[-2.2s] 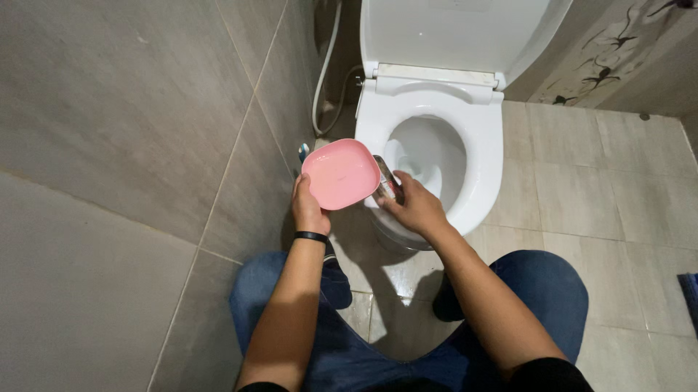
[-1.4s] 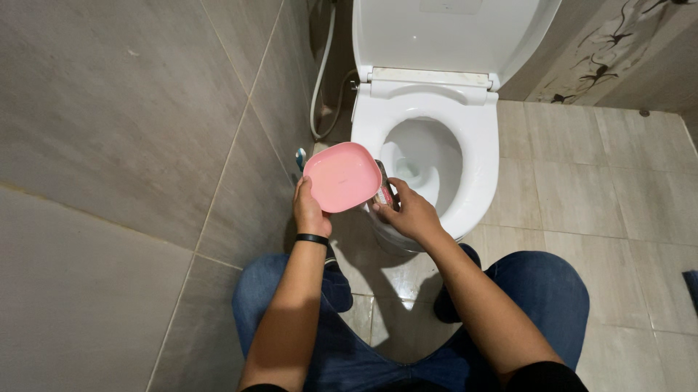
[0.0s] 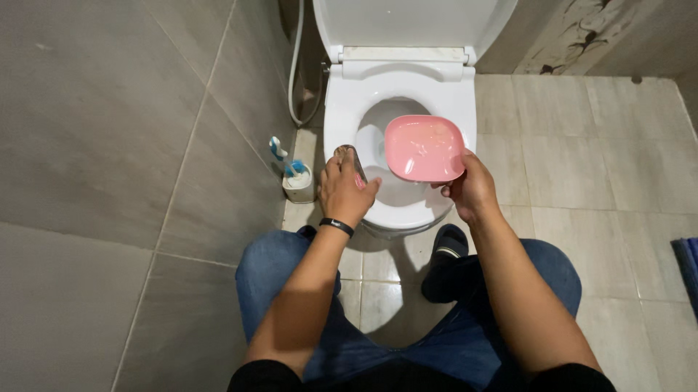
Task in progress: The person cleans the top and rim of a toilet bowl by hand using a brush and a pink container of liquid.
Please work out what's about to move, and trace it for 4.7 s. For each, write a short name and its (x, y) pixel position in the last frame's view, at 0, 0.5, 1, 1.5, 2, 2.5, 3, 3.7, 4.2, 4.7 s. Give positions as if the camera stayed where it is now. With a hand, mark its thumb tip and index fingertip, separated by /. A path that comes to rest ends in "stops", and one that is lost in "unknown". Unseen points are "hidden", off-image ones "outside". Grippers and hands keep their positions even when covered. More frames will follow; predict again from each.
pink plastic container: (424, 148) (434, 151) (435, 145) (448, 145) (442, 146) (431, 158) (432, 162) stops
wooden hand scrub brush: (351, 167) (338, 166) (336, 165) (348, 179) (355, 163) (347, 164) (354, 172) (352, 176) (360, 177) (339, 176)
left hand: (377, 184)/(348, 152) (347, 189)/(336, 158) (342, 189)/(337, 157) (343, 203)/(347, 173) (349, 179)/(357, 156) (345, 186)/(347, 158) (348, 190)/(354, 167) (347, 196)/(354, 170) (351, 197)/(359, 171) (341, 199)/(337, 169)
right hand: (463, 157)/(444, 151) (473, 157)/(455, 156) (475, 154)/(456, 150) (491, 153)/(472, 152) (484, 151)/(463, 151) (466, 166)/(454, 161) (469, 169)/(454, 168) (473, 167)/(456, 166) stops

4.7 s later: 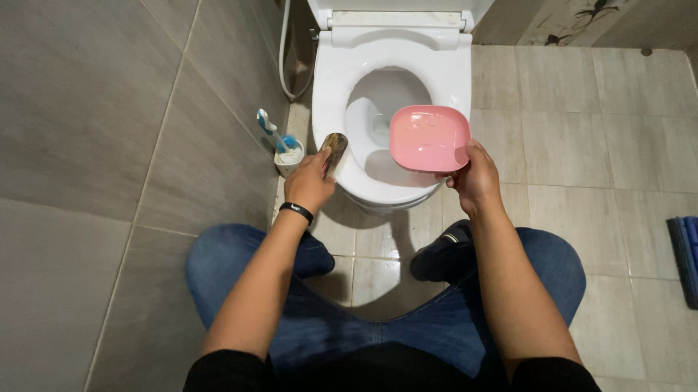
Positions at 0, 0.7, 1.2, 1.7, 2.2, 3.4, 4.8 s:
wooden hand scrub brush: (330, 155) (331, 164) (348, 172) (365, 176) (361, 175) (376, 189) (340, 171)
left hand: (332, 178)/(328, 147) (333, 186)/(328, 158) (343, 194)/(346, 166) (357, 192)/(365, 173) (358, 192)/(361, 174) (373, 217)/(375, 185) (346, 195)/(339, 163)

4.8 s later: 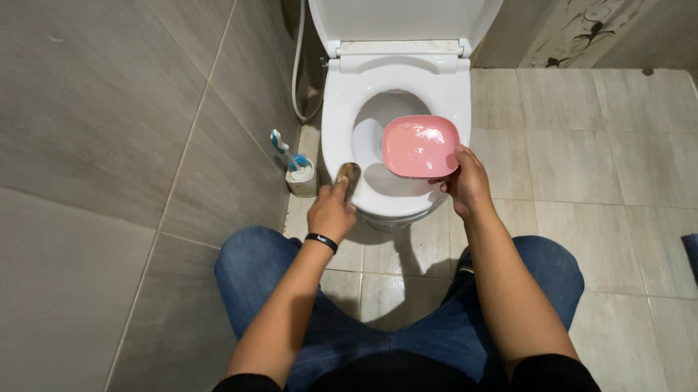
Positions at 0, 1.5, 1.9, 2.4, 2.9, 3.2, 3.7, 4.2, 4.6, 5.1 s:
pink plastic container: (421, 146) (463, 142) (463, 147) (456, 155) (455, 155) (476, 147) (485, 144) (498, 140) (510, 139) (520, 143)
wooden hand scrub brush: (345, 184) (430, 192) (380, 156) (440, 137) (438, 136) (420, 153) (413, 174) (424, 184) (417, 196) (445, 186)
left hand: (351, 206)/(344, 177) (422, 216)/(429, 188) (378, 182)/(377, 146) (433, 149)/(445, 125) (429, 150)/(435, 127) (416, 176)/(417, 144) (408, 196)/(409, 163) (414, 204)/(423, 182) (401, 220)/(417, 194) (430, 209)/(447, 187)
right hand: (459, 151)/(443, 149) (503, 153)/(486, 148) (501, 157)/(483, 149) (491, 160)/(476, 152) (492, 161)/(480, 152) (514, 158)/(499, 149) (522, 159)/(509, 150) (536, 154)/(524, 142) (547, 158)/(535, 145) (556, 163)/(544, 151)

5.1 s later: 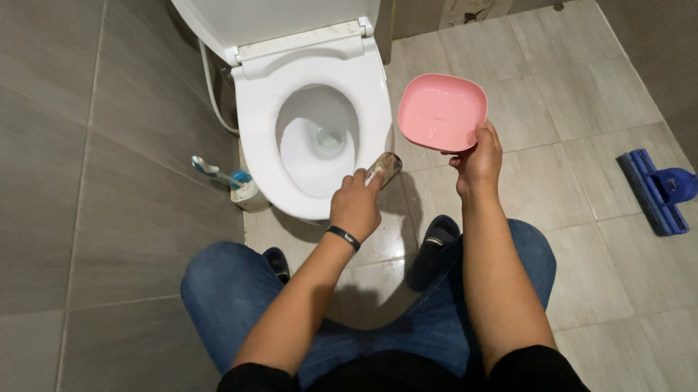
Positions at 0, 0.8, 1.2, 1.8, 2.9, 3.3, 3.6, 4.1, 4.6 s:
pink plastic container: (442, 112) (442, 112) (439, 109) (429, 113) (414, 106) (410, 106) (411, 107) (413, 105) (441, 100)
wooden hand scrub brush: (378, 174) (368, 160) (337, 183) (340, 177) (352, 147) (354, 131) (353, 122) (349, 116) (373, 134)
left hand: (369, 202)/(380, 175) (363, 183)/(366, 160) (339, 195)/(334, 172) (344, 183)/(340, 166) (355, 157)/(350, 138) (356, 131)/(346, 124) (358, 127)/(344, 114) (357, 119)/(342, 105) (371, 158)/(373, 130)
right hand: (480, 126)/(468, 115) (478, 126)/(466, 120) (477, 125)/(464, 119) (467, 125)/(453, 118) (451, 113)/(437, 110) (447, 113)/(434, 109) (448, 113)/(436, 108) (451, 110)/(438, 108) (479, 112)/(466, 109)

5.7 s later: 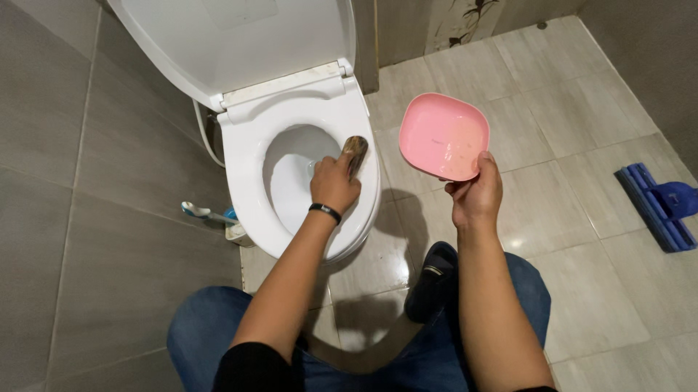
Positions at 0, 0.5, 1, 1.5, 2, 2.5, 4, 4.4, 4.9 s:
pink plastic container: (444, 137) (442, 138) (416, 160) (418, 192) (426, 193) (419, 188) (425, 184) (423, 179) (429, 176)
wooden hand scrub brush: (350, 159) (359, 192) (361, 172) (355, 183) (351, 192) (352, 183) (360, 178) (345, 205) (363, 168)
left hand: (351, 180)/(352, 153) (355, 219)/(357, 191) (364, 197)/(363, 168) (354, 207)/(355, 179) (349, 216)/(351, 189) (351, 204)/(352, 177) (358, 200)/(358, 174) (345, 230)/(343, 201) (362, 191)/(363, 166)
right hand: (483, 155)/(467, 149) (485, 157)/(468, 148) (456, 170)/(446, 155) (453, 197)/(444, 185) (458, 202)/(454, 189) (449, 196)/(444, 187) (455, 195)/(450, 183) (457, 190)/(450, 179) (461, 187)/(456, 177)

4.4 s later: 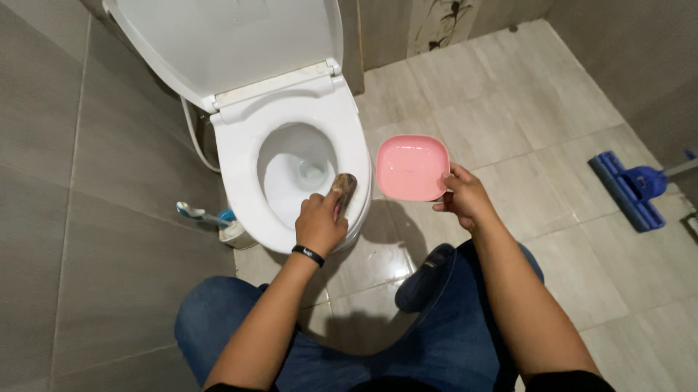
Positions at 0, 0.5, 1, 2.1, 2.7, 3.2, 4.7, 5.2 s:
wooden hand scrub brush: (340, 196) (355, 161) (362, 193) (371, 179) (345, 197) (330, 194) (318, 222) (349, 218)
left hand: (342, 220)/(338, 193) (355, 183)/(354, 159) (355, 221)/(363, 192) (367, 195)/(371, 181) (343, 222)/(343, 195) (330, 215)/(324, 191) (313, 244)/(317, 219) (343, 245)/(348, 216)

